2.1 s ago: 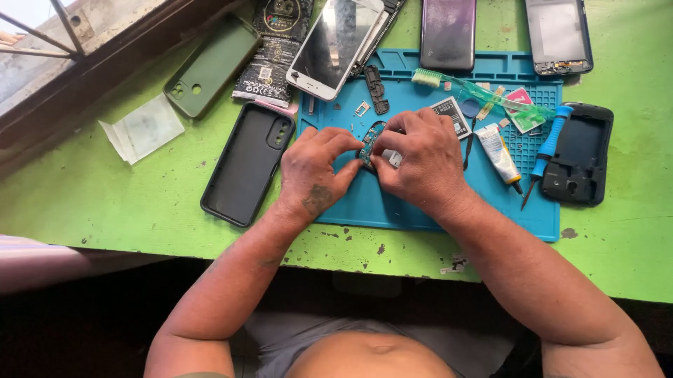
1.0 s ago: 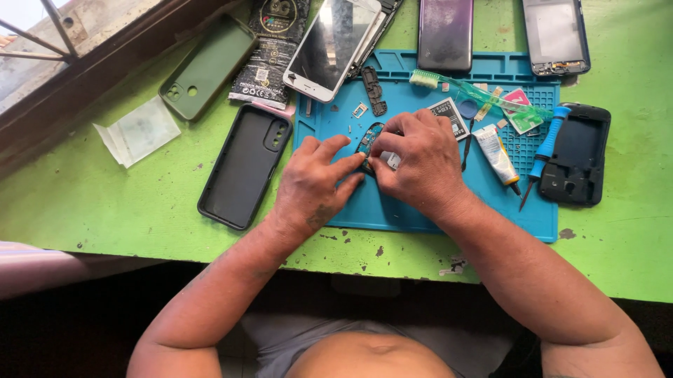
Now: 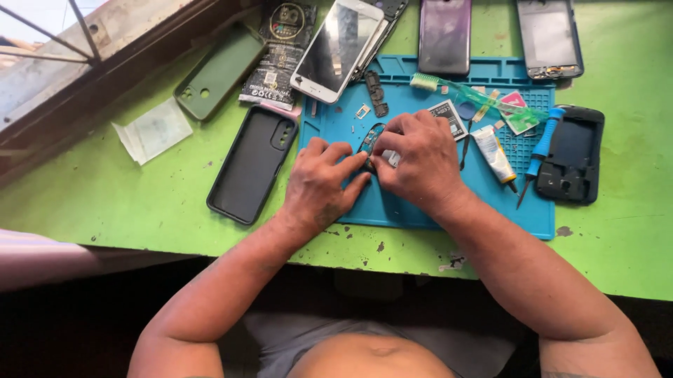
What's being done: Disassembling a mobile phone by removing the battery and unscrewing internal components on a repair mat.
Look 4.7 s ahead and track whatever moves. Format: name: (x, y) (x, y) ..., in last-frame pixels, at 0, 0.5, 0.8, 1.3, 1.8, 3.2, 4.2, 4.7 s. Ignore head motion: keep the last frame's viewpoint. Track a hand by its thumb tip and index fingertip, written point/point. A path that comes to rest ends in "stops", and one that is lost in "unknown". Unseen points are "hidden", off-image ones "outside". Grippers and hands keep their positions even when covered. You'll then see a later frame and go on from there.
right hand: (375, 159)/(381, 154) (376, 156)/(381, 154) (377, 156)/(382, 155) (378, 155)/(381, 155) (378, 156)/(381, 154) (378, 156)/(381, 154) (379, 158)/(383, 155) (402, 130)/(392, 131)

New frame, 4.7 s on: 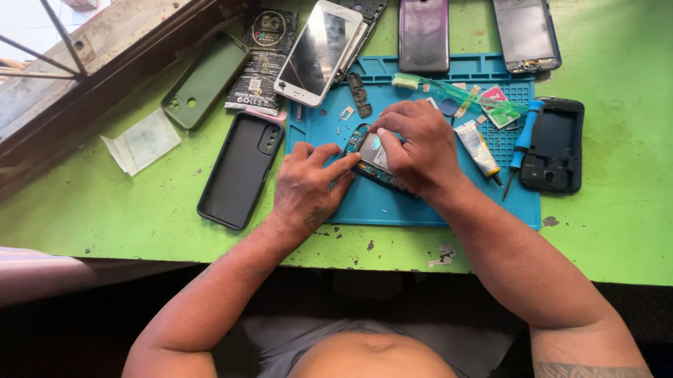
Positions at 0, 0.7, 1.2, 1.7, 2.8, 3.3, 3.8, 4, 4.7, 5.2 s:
left hand: (350, 172)/(354, 156) (352, 170)/(357, 161) (351, 169)/(356, 162) (351, 169)/(355, 162) (350, 172)/(361, 157) (352, 174)/(362, 159) (358, 177)/(363, 161) (358, 178)/(363, 162) (357, 173)/(351, 152) (353, 151)/(348, 154)
right hand: (383, 130)/(374, 131) (383, 151)/(378, 150) (375, 161)/(376, 160) (378, 162)/(377, 161) (374, 165)/(376, 161) stops

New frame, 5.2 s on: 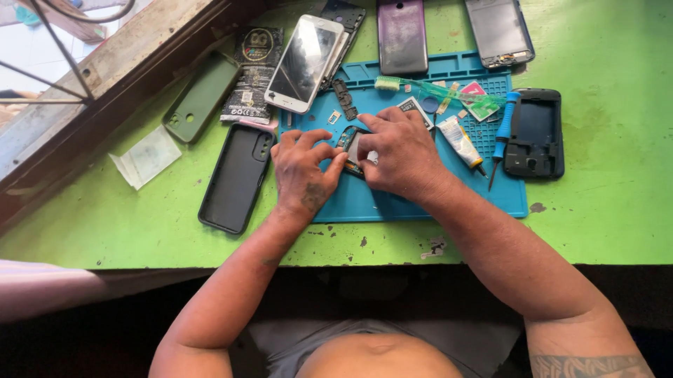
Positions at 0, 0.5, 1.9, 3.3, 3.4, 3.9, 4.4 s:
black and silver Samsung battery: (415, 111) (415, 111) (403, 117) (397, 116) (394, 116) (394, 115) (411, 109)
left hand: (342, 152)/(337, 156) (344, 154)/(341, 146) (344, 156)/(341, 150) (340, 149)/(335, 132) stops
right hand: (359, 162)/(364, 160) (358, 161)/(364, 155) (390, 121)/(385, 114) (397, 124)/(382, 89) (396, 124)/(380, 88) (393, 122)/(379, 83) (418, 96)/(412, 55)

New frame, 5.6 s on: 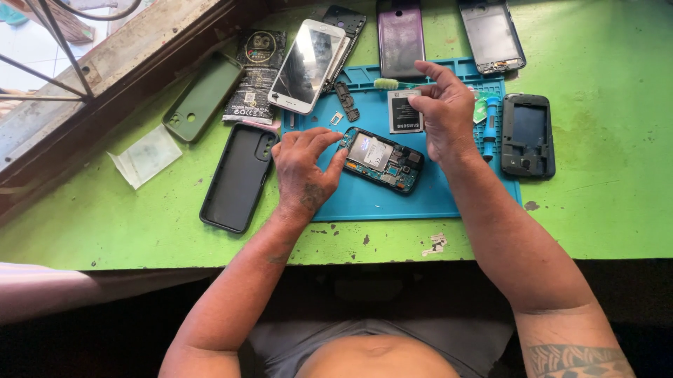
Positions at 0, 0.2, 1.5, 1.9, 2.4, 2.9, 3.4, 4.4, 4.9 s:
black and silver Samsung battery: (406, 111) (404, 112) (382, 117) (360, 131) (365, 145) (373, 148) stops
left hand: (344, 152)/(340, 138) (345, 152)/(340, 138) (382, 94)/(387, 97) (353, 131)/(361, 105) (356, 138)/(358, 119) (361, 145)/(362, 126) (364, 149)/(360, 141) (354, 174)/(348, 110) (360, 176)/(352, 110)
right hand: (412, 99)/(417, 64) (410, 101)/(415, 64) (382, 110)/(390, 72) (384, 113)/(379, 90) (377, 135)/(371, 123) (383, 132)/(377, 121) (386, 132)/(380, 126) stops

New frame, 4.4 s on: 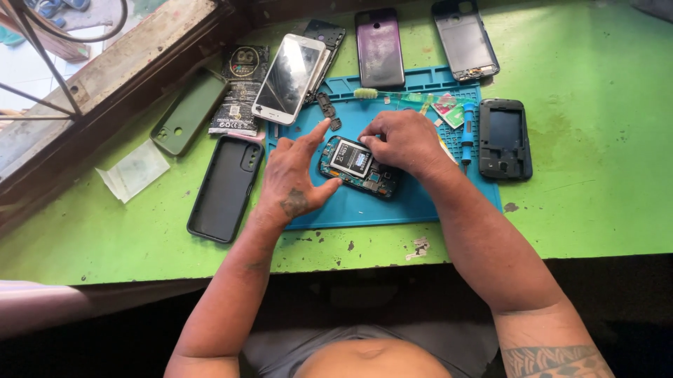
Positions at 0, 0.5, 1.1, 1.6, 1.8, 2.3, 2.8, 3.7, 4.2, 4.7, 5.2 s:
left hand: (336, 183)/(326, 121) (343, 184)/(330, 121) (353, 187)/(347, 122) (359, 186)/(350, 138) (361, 185)/(348, 144) (363, 183)/(346, 144) (360, 181)/(349, 135) (328, 163)/(318, 122) (366, 195)/(321, 120) (376, 205)/(328, 123) (374, 204)/(328, 122)
right hand: (366, 138)/(362, 138) (366, 138)/(363, 139) (376, 108)/(357, 111) (393, 97)/(368, 93) (388, 97)/(368, 95) (378, 103)/(368, 96) (366, 118)/(362, 111) (366, 137)/(355, 125) (358, 137)/(342, 139) (357, 133)/(342, 140) (353, 132)/(343, 143)

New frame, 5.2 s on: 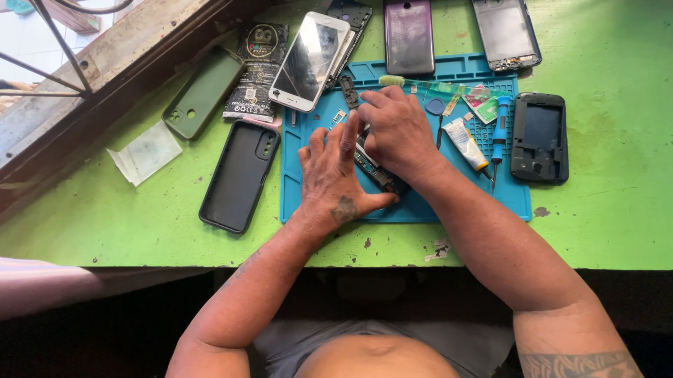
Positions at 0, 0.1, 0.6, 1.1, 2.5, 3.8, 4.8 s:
opened phone with exposed circuit board: (373, 165) (373, 163) (374, 163) (383, 159) (394, 161) stops
black and silver Samsung battery: (364, 145) (363, 143) (365, 143) (377, 144) (411, 125) stops
black phone mid-frame: (539, 139) (539, 139) (539, 139) (539, 139) (539, 139) (538, 130) (439, 139)
left hand: (394, 201)/(352, 111) (394, 202)/(351, 111) (395, 201)/(354, 112) (392, 199)/(353, 112) (416, 188)/(416, 140) (508, 169)/(526, 154) (371, 138)/(381, 109)
right hand: (375, 122)/(363, 133) (376, 122)/(363, 134) (372, 119)/(364, 133) (377, 136)/(365, 127) (464, 96)/(464, 75) (521, 174)/(568, 112) (472, 164)/(496, 111)

